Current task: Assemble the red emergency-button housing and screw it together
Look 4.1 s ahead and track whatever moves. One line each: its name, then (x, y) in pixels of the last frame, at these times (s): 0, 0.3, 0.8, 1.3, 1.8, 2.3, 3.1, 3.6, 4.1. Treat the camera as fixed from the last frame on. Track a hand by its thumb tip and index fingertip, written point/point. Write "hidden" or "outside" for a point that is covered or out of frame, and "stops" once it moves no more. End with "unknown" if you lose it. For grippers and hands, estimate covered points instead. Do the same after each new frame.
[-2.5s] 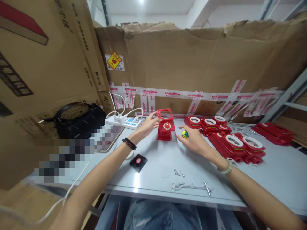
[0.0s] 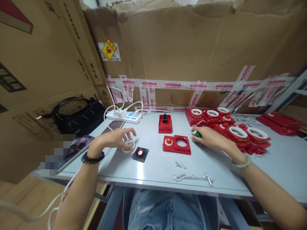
red housing cover with round opening: (177, 144) (177, 144) (176, 143) (180, 134) (181, 133) (180, 132) (182, 135) (184, 154) (182, 143)
white plastic ring: (128, 146) (133, 140) (174, 131) (175, 132) (175, 131) (173, 131) (174, 134) (176, 142) hidden
left hand: (133, 148)/(134, 137) (137, 144)/(137, 137) (178, 138)/(180, 126) (178, 141)/(179, 125) (178, 142)/(177, 123) (178, 138)/(171, 128) (177, 148)/(180, 129) (177, 162)/(184, 137) (177, 133)/(172, 139)
right hand: (193, 137)/(192, 133) (191, 140)/(190, 137) (183, 152)/(181, 138) (179, 142)/(179, 125) (180, 142)/(181, 125) (181, 141)/(179, 126) (181, 145)/(181, 126) (184, 150)/(180, 135) (178, 149)/(179, 132)

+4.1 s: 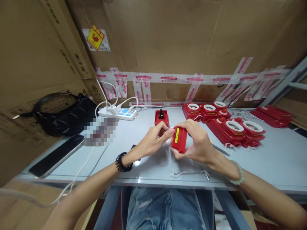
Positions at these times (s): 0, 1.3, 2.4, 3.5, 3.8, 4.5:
red housing cover with round opening: (179, 139) (180, 136) (181, 136) (173, 140) (174, 138) (174, 134)
white plastic ring: hidden (163, 126) (170, 131) (168, 132) (170, 129) (172, 125)
left hand: (174, 129)/(168, 136) (167, 127)/(170, 126) (177, 150)/(172, 123) (173, 141)/(174, 117) (171, 138)/(169, 112) (166, 127)/(165, 109)
right hand: (175, 146)/(176, 128) (176, 145)/(179, 124) (174, 145)/(180, 122) (174, 143)/(176, 124) (174, 141)/(177, 123) (175, 137)/(179, 120)

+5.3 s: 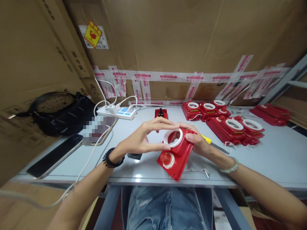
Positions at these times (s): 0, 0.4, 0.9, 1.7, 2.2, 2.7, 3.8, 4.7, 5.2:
red housing cover with round opening: (176, 153) (173, 147) (186, 167) (167, 136) (129, 134) stops
white plastic ring: (173, 137) (169, 135) (174, 150) (165, 128) (132, 128) stops
red housing base with black switch: (161, 115) (161, 115) (161, 115) (161, 115) (161, 115) (163, 118) (170, 139) (169, 143) (170, 145)
black square plate with red button: (135, 155) (135, 155) (135, 155) (135, 155) (135, 155) (135, 155) (135, 155) (157, 130) (175, 136)
left hand: (170, 149)/(180, 126) (175, 149)/(177, 128) (172, 143)/(181, 134) (170, 141)/(171, 119) (136, 134)/(136, 122) (167, 121)/(161, 109) (157, 143)/(163, 123) (158, 138)/(160, 124) (176, 143)/(175, 135)
right hand: (182, 136)/(173, 130) (176, 140)/(173, 128) (181, 131)/(174, 142) (171, 136)/(171, 118) (186, 124)/(187, 118) (188, 134)/(189, 127) (181, 149)/(173, 129) (181, 154)/(173, 130) (181, 154)/(177, 133)

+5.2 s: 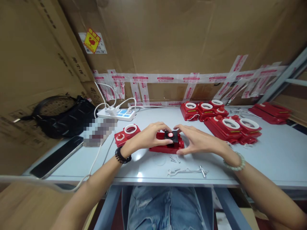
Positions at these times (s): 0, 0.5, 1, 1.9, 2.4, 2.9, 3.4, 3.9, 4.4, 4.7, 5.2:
left hand: (173, 142)/(172, 135) (172, 143)/(173, 135) (172, 144)/(172, 135) (166, 101)/(164, 95) (164, 113)/(165, 111) (163, 147)/(166, 129) (162, 153)/(165, 133) (161, 153)/(164, 131) (161, 152)/(165, 132) (160, 147)/(157, 139) (159, 167)/(161, 159)
right hand: (178, 154)/(174, 133) (177, 149)/(172, 130) (177, 143)/(173, 134) (178, 144)/(175, 128) (174, 141)/(172, 129) (171, 138)/(169, 136) (170, 137)/(168, 136) (171, 136)/(169, 131) (172, 142)/(168, 135) (172, 142)/(167, 135) (174, 138)/(170, 129)

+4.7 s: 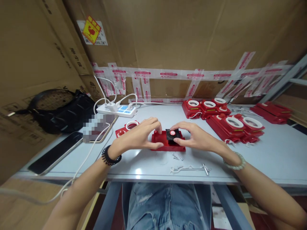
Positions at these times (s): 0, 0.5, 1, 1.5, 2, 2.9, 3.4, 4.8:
clear round disc: (163, 157) (159, 156) (161, 136) (172, 133) stops
left hand: (163, 145)/(160, 136) (161, 164)/(163, 157) (165, 137)/(163, 139) (173, 139)/(177, 135) (171, 137)/(177, 134) (172, 143)/(174, 125) stops
right hand: (175, 140)/(170, 133) (178, 135)/(174, 126) (179, 133)/(176, 126) (177, 139)/(174, 130) (177, 139)/(175, 129) (177, 141)/(175, 128) (177, 139)/(174, 129) (174, 138)/(172, 129)

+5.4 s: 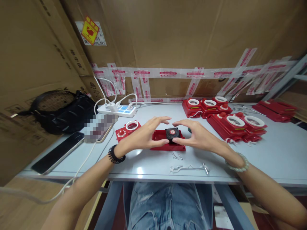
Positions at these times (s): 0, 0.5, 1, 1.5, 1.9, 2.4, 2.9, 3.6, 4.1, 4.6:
red housing cover with round opening: (129, 131) (129, 132) (151, 119) (171, 134) (169, 135) (169, 137) stops
white plastic ring: (131, 125) (132, 126) (151, 113) (175, 128) (173, 130) (173, 132) stops
left hand: (168, 142)/(172, 120) (137, 139)/(137, 119) (155, 128)/(157, 107) (173, 143)/(180, 124) (173, 144)/(179, 127) (175, 148)/(179, 130) (173, 147)/(180, 130) (173, 150)/(179, 132) (173, 150)/(177, 131) (173, 150)/(172, 135)
right hand: (174, 140)/(172, 125) (181, 143)/(178, 118) (183, 127)/(180, 115) (183, 129)/(180, 115) (179, 148)/(173, 134) (178, 151)/(173, 134) (179, 149)/(173, 134) (179, 146)/(173, 135) (179, 147)/(173, 133) (185, 144)/(179, 118)

